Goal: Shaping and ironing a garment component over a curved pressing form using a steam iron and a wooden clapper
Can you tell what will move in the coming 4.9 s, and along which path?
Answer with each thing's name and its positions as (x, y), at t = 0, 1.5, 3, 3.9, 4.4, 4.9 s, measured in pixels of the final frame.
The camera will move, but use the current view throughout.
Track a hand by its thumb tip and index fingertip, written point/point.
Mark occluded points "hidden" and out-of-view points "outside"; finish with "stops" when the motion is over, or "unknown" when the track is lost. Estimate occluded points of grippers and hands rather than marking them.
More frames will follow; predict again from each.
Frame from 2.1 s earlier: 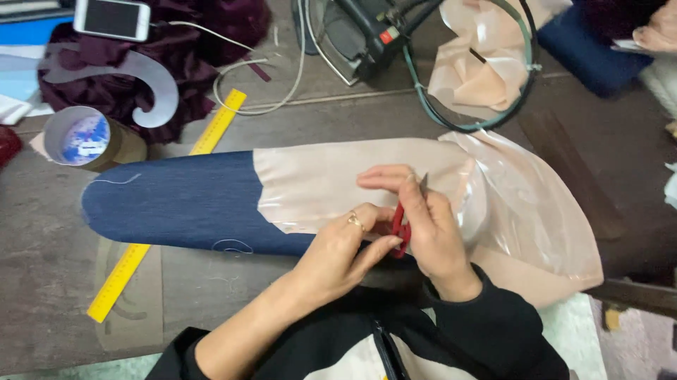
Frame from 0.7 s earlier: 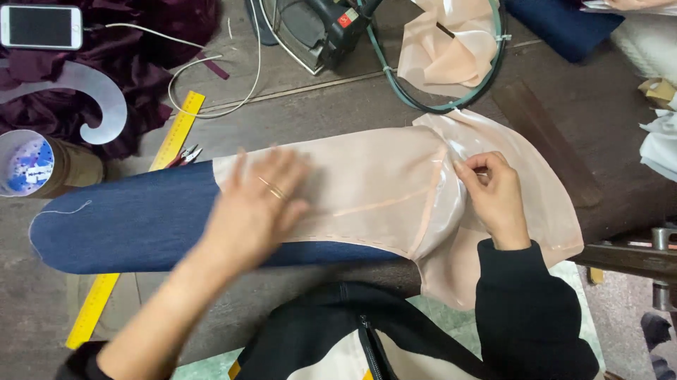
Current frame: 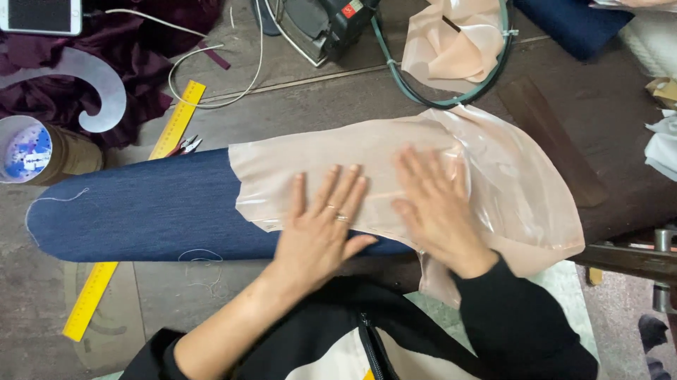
left hand: (376, 242)/(367, 180) (271, 184)/(278, 146) (281, 184)/(291, 149) (303, 235)/(305, 201) (265, 229)/(278, 217) (257, 218)/(275, 207)
right hand: (395, 198)/(397, 155) (279, 272)/(257, 225) (302, 255)/(291, 196) (435, 205)/(445, 160) (423, 244)/(455, 198) (479, 237)/(485, 204)

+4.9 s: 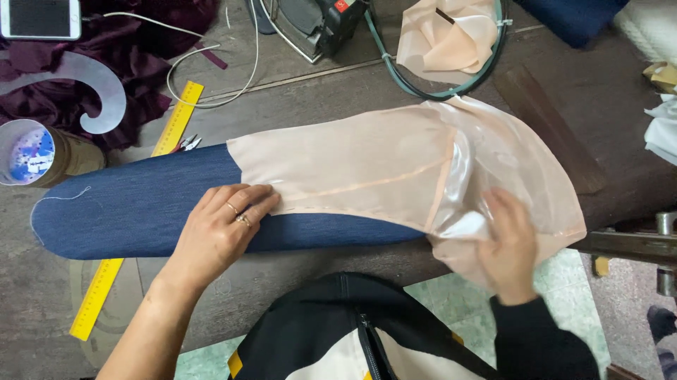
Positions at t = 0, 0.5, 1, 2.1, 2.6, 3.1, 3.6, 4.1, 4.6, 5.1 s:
peach satin garment piece with curved seam: (421, 174) (438, 126) (420, 98) (350, 107) (362, 124) (355, 131) (344, 131) (339, 141) (318, 146) (314, 140)
black steam iron with red knob: (317, 21) (317, 21) (317, 21) (307, 4) outside (514, 166) (496, 186) (512, 178) (434, 178) (368, 203)
left hand: (260, 210)/(278, 198) (261, 154)/(267, 154) (272, 206)/(275, 194) (286, 218)/(283, 213) (293, 221)/(288, 214) (291, 227)/(289, 218) (290, 228)/(291, 219) (288, 232)/(287, 223) (278, 234)/(275, 221) (247, 212)/(248, 206)
right hand: (482, 225)/(486, 192) (545, 129)/(542, 127) (560, 128)/(550, 117) outside outside (514, 139)/(526, 152) (488, 168)/(525, 185) (523, 154)/(540, 164) (432, 164)/(479, 164) (354, 224)/(395, 197)

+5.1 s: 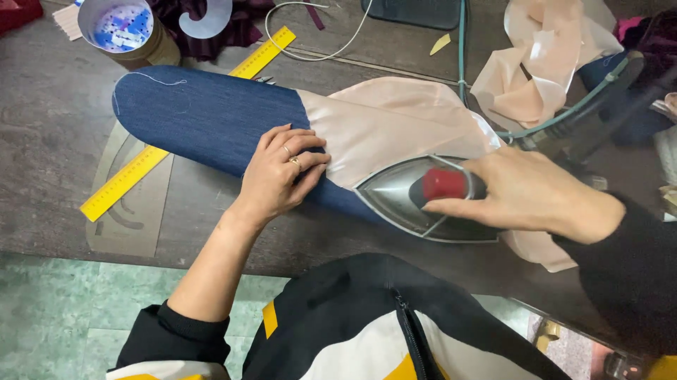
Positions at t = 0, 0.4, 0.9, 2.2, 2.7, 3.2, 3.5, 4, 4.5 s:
peach satin garment piece with curved seam: (415, 127) (416, 133) (421, 130) (467, 144) (473, 152) (471, 152) (449, 133) (443, 136) (456, 133)
black steam iron with red knob: (439, 197) (518, 205) (583, 125) (427, 21) stops
dark wooden clapper: (592, 153) (592, 153) (592, 153) (592, 153) (639, 191) outside (477, 178) (484, 182) (536, 181)
left hand: (325, 164)/(328, 159) (324, 163)/(324, 158) (321, 163)/(322, 155) (334, 165)/(336, 161) (339, 164)/(341, 164) (336, 166)/(336, 165) stops
right hand: (427, 209)/(465, 202) (510, 185)/(520, 195) (596, 63)/(643, 125) (584, 242)/(603, 236) (561, 199)/(579, 194) (592, 170)/(620, 134) (452, 196)/(447, 151) (438, 199)/(428, 156) (479, 201)/(483, 153)

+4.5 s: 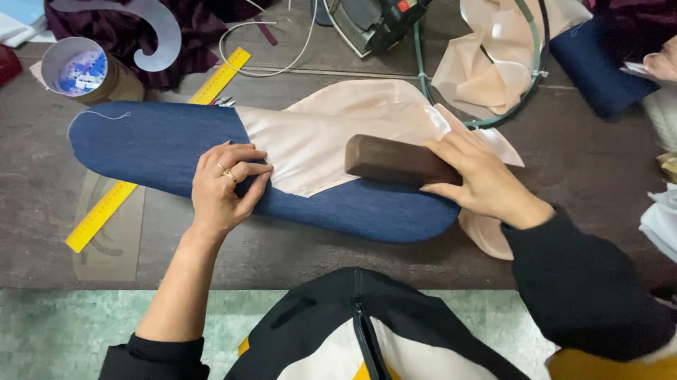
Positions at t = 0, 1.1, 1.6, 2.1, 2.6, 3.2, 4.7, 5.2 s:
red-handled thread snips: (223, 102) (223, 102) (223, 102) (223, 102) (346, 121) (349, 200) stops
peach satin garment piece with curved seam: (386, 125) (391, 142) (293, 148) (277, 138) (318, 133) (367, 141) stops
left hand: (268, 171)/(267, 169) (266, 175)/(266, 174) (252, 175)/(254, 174) (248, 168)/(253, 162) (263, 171)/(263, 167) (291, 205)/(300, 202) stops
right hand: (423, 190)/(417, 141) (515, 89)/(517, 77) (215, 99)/(204, 93) (224, 103)/(225, 98) (349, 119)/(363, 114) (340, 202)/(339, 192) (337, 205)/(340, 203) (339, 200)/(340, 197)

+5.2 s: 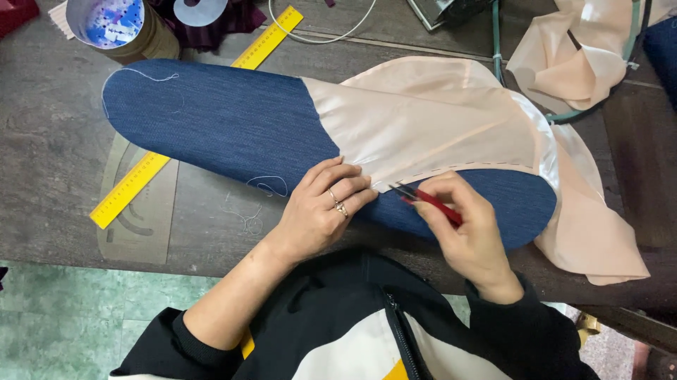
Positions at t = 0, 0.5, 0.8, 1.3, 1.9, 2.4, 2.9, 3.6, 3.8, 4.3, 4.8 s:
red-handled thread snips: (427, 201) (606, 179) (586, 197) (595, 188) (552, 172) (577, 161) (514, 186) (660, 156) outside outside hidden
peach satin garment piece with curved seam: (471, 127) (484, 131) (490, 129) (494, 117) (457, 153) (458, 135) (457, 137) (459, 134) (457, 137) (455, 146) (455, 146)
left hand: (366, 200)/(375, 194) (378, 194)/(384, 183) (371, 183)/(380, 178) (368, 135)/(377, 137) (275, 104)/(267, 72) (469, 173)/(461, 174) (470, 175)/(461, 180) (455, 165)/(441, 177) (436, 161)/(423, 167) (405, 168)/(397, 170) (407, 172)/(398, 172)
right hand: (420, 200)/(421, 196) (581, 165)/(577, 174) (537, 188)/(555, 164) (553, 170)/(550, 166) (508, 168)/(500, 173) (524, 154)/(529, 145) (493, 178)/(492, 180) (583, 167)/(580, 170) (676, 147)/(666, 146) outside outside

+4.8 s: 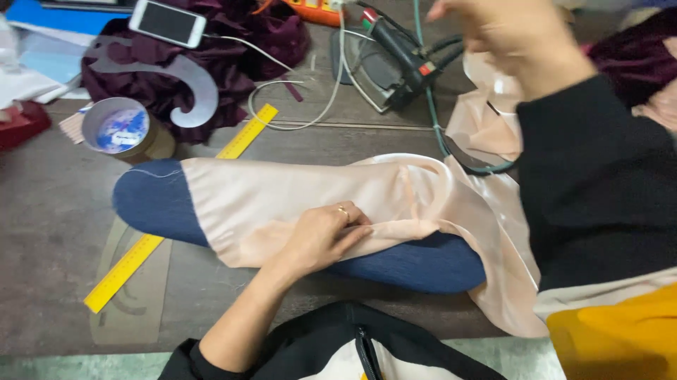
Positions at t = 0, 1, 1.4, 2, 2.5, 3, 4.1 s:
red-handled thread snips: hidden hidden (242, 19) (463, 220) (477, 234) (517, 233) (524, 258)
peach satin garment piece with curved seam: (404, 206) (312, 196) (352, 196) (402, 208) (403, 214) (405, 212) (409, 213)
left hand: (369, 230)/(363, 231) (373, 235)/(367, 233) (376, 230)/(365, 232) (365, 227)/(363, 224) (298, 227)/(294, 225) (331, 279)/(343, 276) (331, 281)/(334, 254)
right hand: (444, 2)/(444, 8) outside (262, 43)/(270, 42) (437, 232)/(437, 227) (447, 238)/(454, 229) (507, 220)/(508, 220) (510, 243)/(511, 244)

